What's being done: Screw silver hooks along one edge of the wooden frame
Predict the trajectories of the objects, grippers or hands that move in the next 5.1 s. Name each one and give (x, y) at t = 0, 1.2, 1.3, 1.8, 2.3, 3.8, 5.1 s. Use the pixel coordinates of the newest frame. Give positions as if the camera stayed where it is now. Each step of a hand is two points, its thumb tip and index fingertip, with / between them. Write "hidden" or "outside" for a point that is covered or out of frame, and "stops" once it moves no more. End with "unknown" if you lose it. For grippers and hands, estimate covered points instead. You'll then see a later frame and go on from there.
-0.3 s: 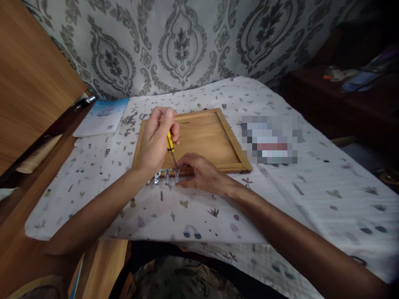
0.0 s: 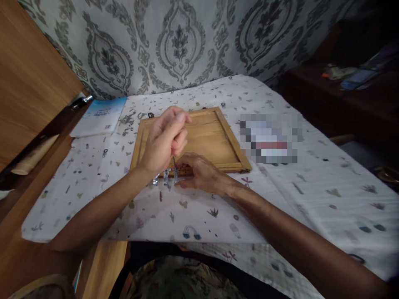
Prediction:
yellow-handled screwdriver: (173, 154) (176, 157) (175, 155) (170, 146) (171, 152) (170, 152) (170, 159)
left hand: (186, 112)/(187, 125) (203, 121)/(199, 132) (196, 117)/(195, 130) (186, 114)/(186, 124) (182, 108)/(180, 126) (185, 120)/(187, 127) (184, 135)/(192, 130)
right hand: (177, 184)/(176, 171) (178, 184)/(174, 167) (177, 183)/(173, 167) (177, 183)/(174, 168) (177, 184)/(170, 164) stops

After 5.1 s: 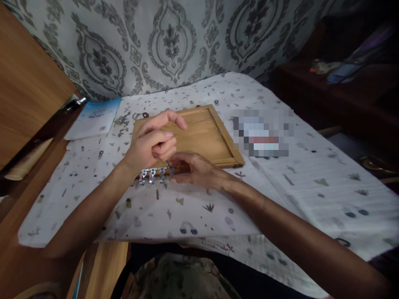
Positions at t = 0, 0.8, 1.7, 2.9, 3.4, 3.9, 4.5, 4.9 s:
yellow-handled screwdriver: (162, 156) (162, 150) (171, 154) (168, 145) (168, 148) (165, 150) (162, 147) (168, 154)
left hand: (175, 133)/(183, 128) (175, 124)/(182, 125) (188, 113)/(187, 127) (178, 111)/(180, 123) (180, 116)/(180, 124) (176, 117)/(180, 135) (168, 114)/(167, 123) (179, 117)/(182, 137)
right hand: (169, 180)/(166, 164) (162, 162)/(174, 170) (171, 181)/(172, 169) stops

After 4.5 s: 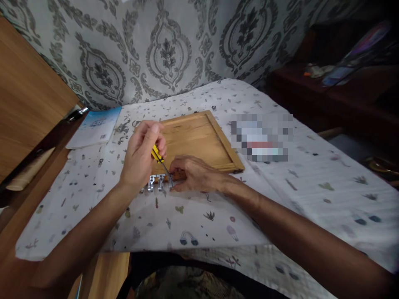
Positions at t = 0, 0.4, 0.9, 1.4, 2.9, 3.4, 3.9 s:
yellow-handled screwdriver: (158, 155) (163, 162) (164, 159) (161, 156) (165, 168) hidden hidden
left hand: (163, 123)/(162, 132) (172, 126)/(177, 144) (177, 130)/(179, 144) (171, 122)/(175, 139) (177, 126)/(176, 149) (180, 131)/(175, 150) (187, 133)/(179, 154)

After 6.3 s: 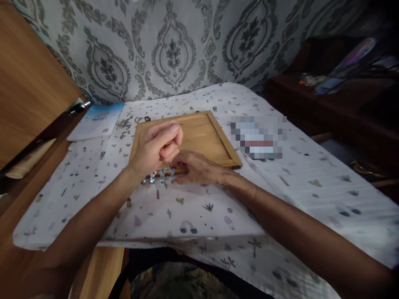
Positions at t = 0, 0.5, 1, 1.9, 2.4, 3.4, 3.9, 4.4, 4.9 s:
yellow-handled screwdriver: hidden (163, 145) (166, 143) (163, 143) (162, 144) (169, 145) (171, 149) (174, 153) (170, 147)
left hand: (187, 121)/(178, 143) (173, 101)/(174, 140) (172, 103)/(178, 143) (161, 100)/(170, 131) (168, 109)/(172, 133) (180, 124)/(183, 131) (188, 115)/(185, 131) (186, 123)/(180, 134) (173, 107)/(169, 121)

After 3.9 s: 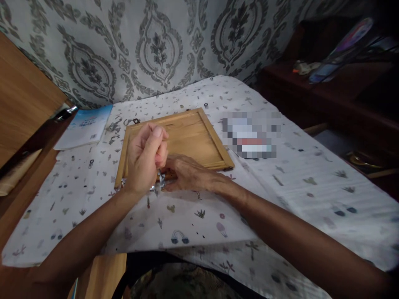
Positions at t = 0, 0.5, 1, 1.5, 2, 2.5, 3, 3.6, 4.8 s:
yellow-handled screwdriver: (149, 162) (151, 168) (147, 160) (148, 160) (148, 160) (146, 156) (147, 154) stops
left hand: (164, 124)/(163, 141) (162, 134)/(157, 145) (146, 116)/(144, 131) (150, 120)/(148, 135) (150, 123)/(148, 136) (157, 135)/(161, 132) (156, 132)/(153, 145) (148, 123)/(153, 136) (160, 133)/(162, 131)

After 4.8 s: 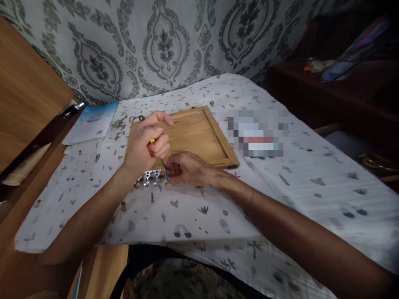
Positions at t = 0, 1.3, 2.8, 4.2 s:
yellow-handled screwdriver: (156, 148) (159, 154) (158, 156) (121, 154)
left hand: (168, 127)/(170, 126) (169, 113)/(168, 126) (173, 116)/(164, 136) (123, 113)/(122, 131)

